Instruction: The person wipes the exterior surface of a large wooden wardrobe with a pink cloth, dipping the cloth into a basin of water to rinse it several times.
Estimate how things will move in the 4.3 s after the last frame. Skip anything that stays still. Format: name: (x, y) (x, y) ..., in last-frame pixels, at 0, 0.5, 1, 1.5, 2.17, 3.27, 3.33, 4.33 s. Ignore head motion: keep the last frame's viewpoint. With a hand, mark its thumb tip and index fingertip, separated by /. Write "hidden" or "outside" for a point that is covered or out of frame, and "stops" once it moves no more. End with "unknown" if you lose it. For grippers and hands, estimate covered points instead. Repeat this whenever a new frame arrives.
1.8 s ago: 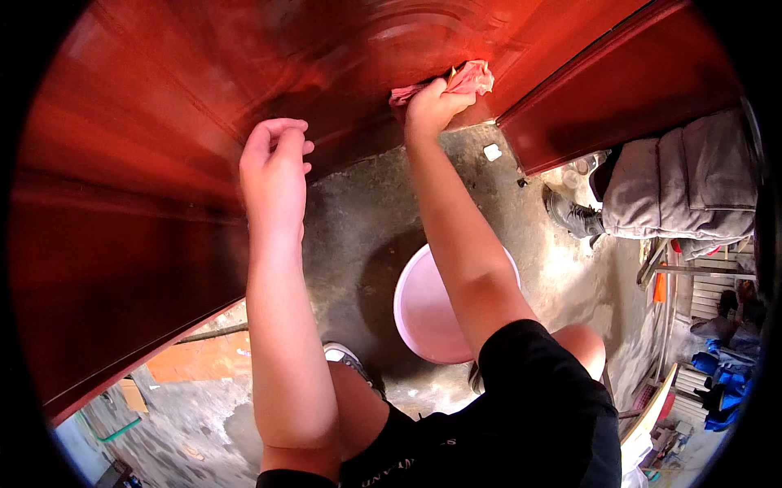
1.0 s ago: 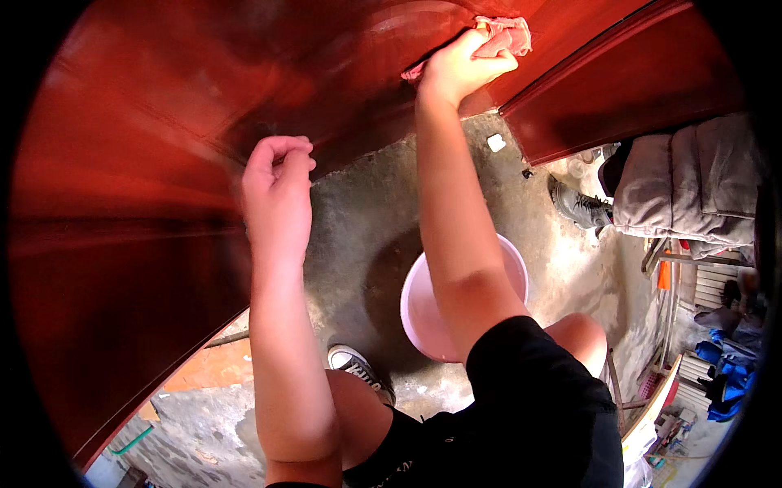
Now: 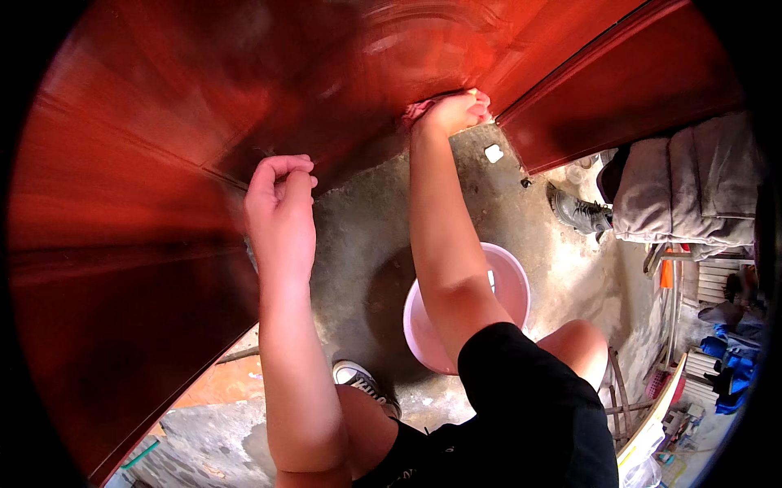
pink cloth: (437, 107) (428, 115) (418, 116) (367, 110) (298, 151) (376, 138) (393, 132) (421, 99)
left hand: (296, 171)/(305, 166) (284, 179)/(292, 173) (279, 184)/(283, 181) (265, 183)/(272, 181) (202, 186)/(212, 181) (196, 187)/(207, 182) (203, 182)/(214, 177) (228, 168)/(241, 162)
right hand: (468, 89)/(477, 90) (445, 98)/(456, 100) (399, 99)/(432, 98) (333, 113)/(342, 104) (305, 166)/(296, 165) (371, 159)/(351, 147) (391, 148)/(375, 135) (415, 99)/(448, 89)

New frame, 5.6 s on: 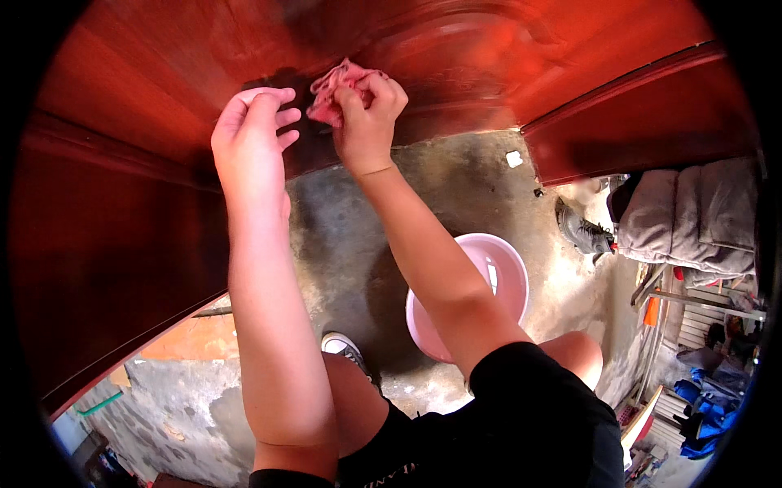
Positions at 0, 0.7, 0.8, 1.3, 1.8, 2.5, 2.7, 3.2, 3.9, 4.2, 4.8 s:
pink cloth: (342, 90) (164, 39) (176, 62) (341, 150) (417, 166) (510, 167) (507, 148) (516, 150) (506, 155) (496, 149) (467, 130)
left hand: (270, 92)/(281, 91) (348, 219)/(332, 213) (345, 227)/(329, 221) (317, 231)/(304, 231) (369, 198)/(358, 198) (459, 243)/(449, 241) (496, 220)/(475, 210) (466, 153)/(454, 155) (503, 181)/(513, 156) (483, 153)/(466, 153) (452, 122)/(457, 125)
right hand: (338, 107)/(333, 93) (212, 33)/outside (193, 63)/(152, 47) (320, 179)/(307, 173) (423, 159)/(423, 143) (523, 152)/(518, 144) (521, 135)/(517, 128) (533, 142)/(518, 133) (507, 157)/(493, 152) (523, 139)/(513, 134) (480, 125)/(478, 117)

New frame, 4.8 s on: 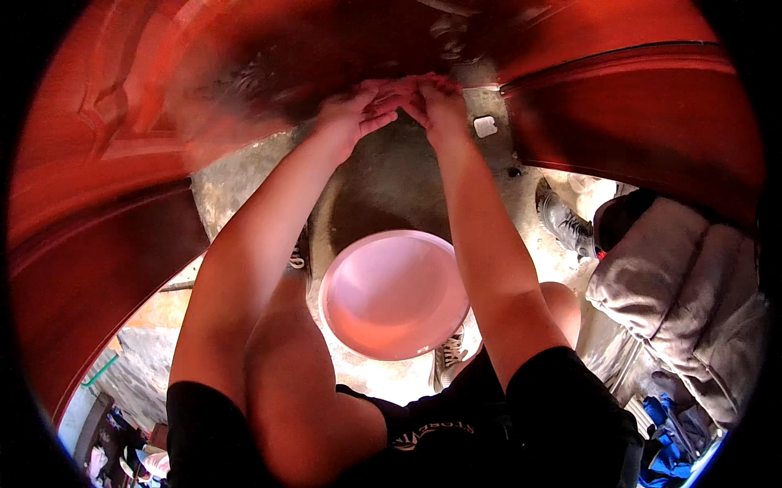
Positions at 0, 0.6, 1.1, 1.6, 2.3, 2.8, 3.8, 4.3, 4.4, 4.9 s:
pink cloth: (401, 93) (416, 85) (427, 95) (440, 127) (449, 130) (391, 294) (389, 264) stops
left hand: (371, 85)/(384, 87) (368, 90)/(380, 91) (364, 128)/(373, 130) (378, 131)/(395, 137) (380, 165)/(383, 180) (381, 271)/(388, 256) (376, 275)/(374, 266) stops
right hand: (422, 84)/(421, 74) (435, 79)/(440, 70) (447, 85)/(447, 79) (477, 118)/(492, 114) (473, 136)/(472, 127) (435, 304)/(424, 304) (400, 268)/(430, 249) (377, 279)/(372, 267) stops

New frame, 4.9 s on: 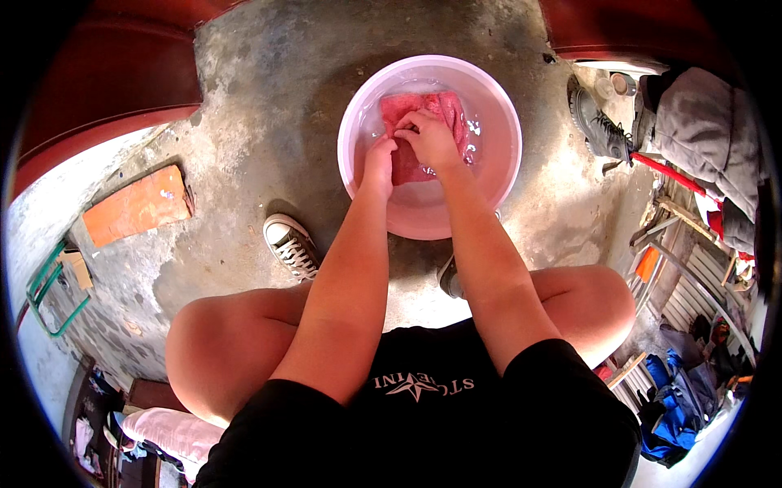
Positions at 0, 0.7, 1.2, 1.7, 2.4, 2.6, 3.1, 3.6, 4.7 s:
left hand: (394, 145)/(399, 131) (392, 132)/(394, 130) (388, 132)/(390, 130) (391, 132)/(391, 132) (383, 135)/(384, 135) (382, 133)/(385, 134) (381, 131)/(384, 132) (389, 135)/(398, 138) (393, 130)/(392, 132)
right hand: (400, 133)/(400, 128) (477, 88)/(484, 79) (513, 56)/(522, 49) (530, 73)/(540, 70) (459, 131)/(477, 117) (458, 132)/(476, 120) (464, 140)/(477, 131) (410, 150)/(425, 138) (406, 137)/(423, 129)

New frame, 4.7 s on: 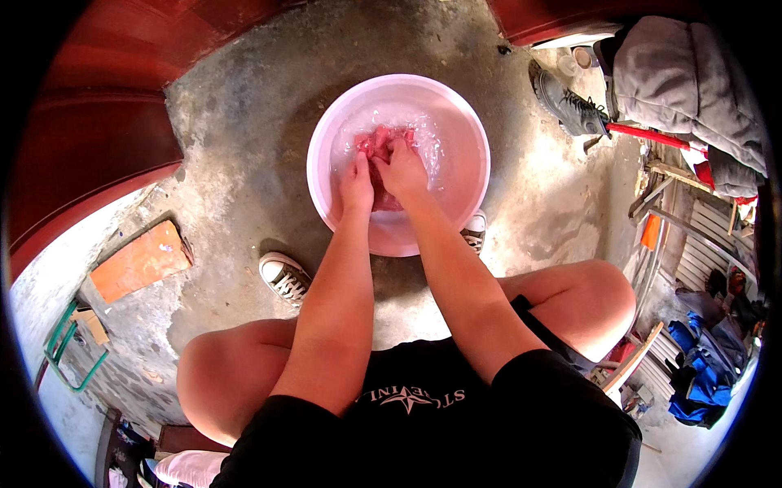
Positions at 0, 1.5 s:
left hand: (364, 154)/(365, 156) (355, 161)/(350, 157)

